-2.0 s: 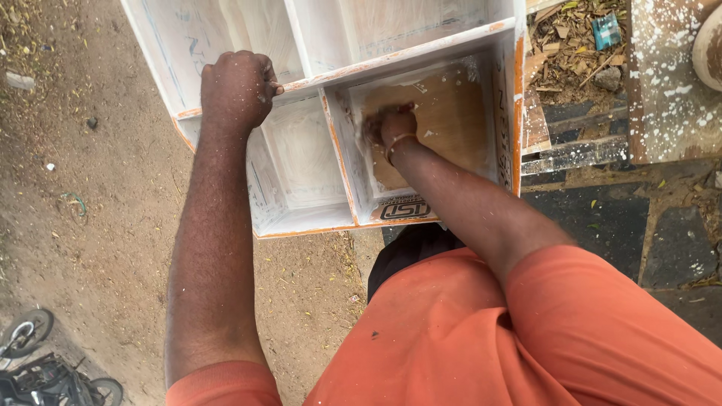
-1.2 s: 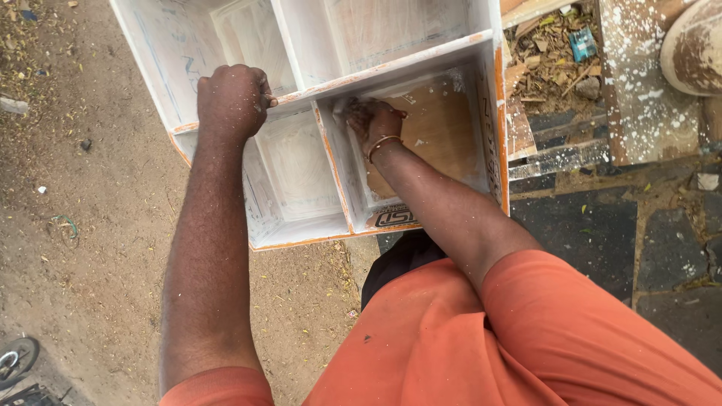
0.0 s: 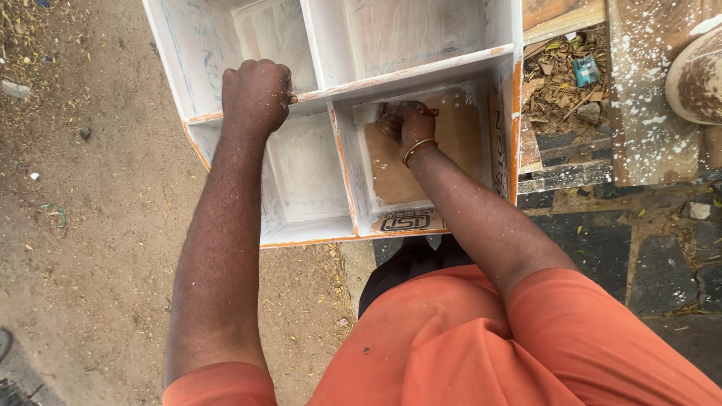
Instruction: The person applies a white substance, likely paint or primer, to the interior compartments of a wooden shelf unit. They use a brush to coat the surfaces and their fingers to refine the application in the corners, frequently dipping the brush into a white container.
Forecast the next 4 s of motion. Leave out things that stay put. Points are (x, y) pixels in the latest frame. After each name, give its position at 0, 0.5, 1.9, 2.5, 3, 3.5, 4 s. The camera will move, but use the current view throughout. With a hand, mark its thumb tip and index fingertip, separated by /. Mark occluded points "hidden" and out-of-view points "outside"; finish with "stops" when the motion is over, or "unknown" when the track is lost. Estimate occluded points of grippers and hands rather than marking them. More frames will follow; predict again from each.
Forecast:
red-handled paintbrush: (395, 112) (372, 122) (397, 123) (382, 201) (376, 212) (437, 192) outside
left hand: (289, 103)/(281, 100) (289, 102)/(279, 99) (290, 99)/(279, 98) (293, 96)/(288, 92) (297, 82)/(296, 79) (289, 71)/(292, 73) (285, 74)/(282, 75)
right hand: (393, 111)/(393, 109) (376, 122)/(380, 116) (390, 124)/(392, 121) (387, 208)/(379, 204) (381, 226)/(373, 221) (439, 203)/(437, 193) outside

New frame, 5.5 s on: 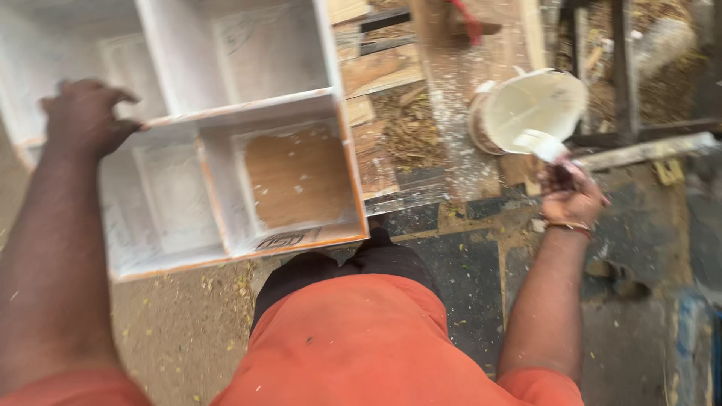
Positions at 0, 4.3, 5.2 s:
red-handled paintbrush: (558, 161) (348, 141) (322, 92)
left hand: (148, 130)/(132, 103) (206, 75)/(216, 84) (208, 60)/(218, 68)
right hand: (579, 174)/(577, 164) (349, 149)/(348, 144) (308, 100)/(321, 94)

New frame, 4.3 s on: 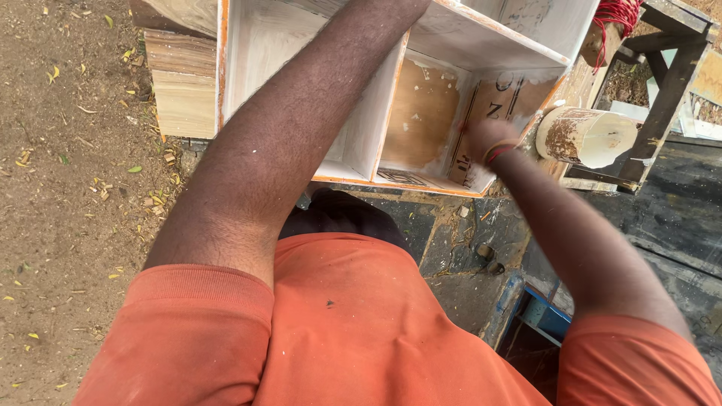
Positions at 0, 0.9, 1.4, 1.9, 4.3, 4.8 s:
red-handled paintbrush: (472, 130) (508, 85) (514, 104) (524, 86) (474, 141) (607, 190)
left hand: outside/(405, 3) outside outside outside (433, 16)/outside outside
right hand: (476, 140)/(463, 130) (486, 83)/(500, 85) (479, 104)/(493, 106) (496, 83)/(509, 87) (462, 140)/(462, 137) (608, 182)/(616, 186)

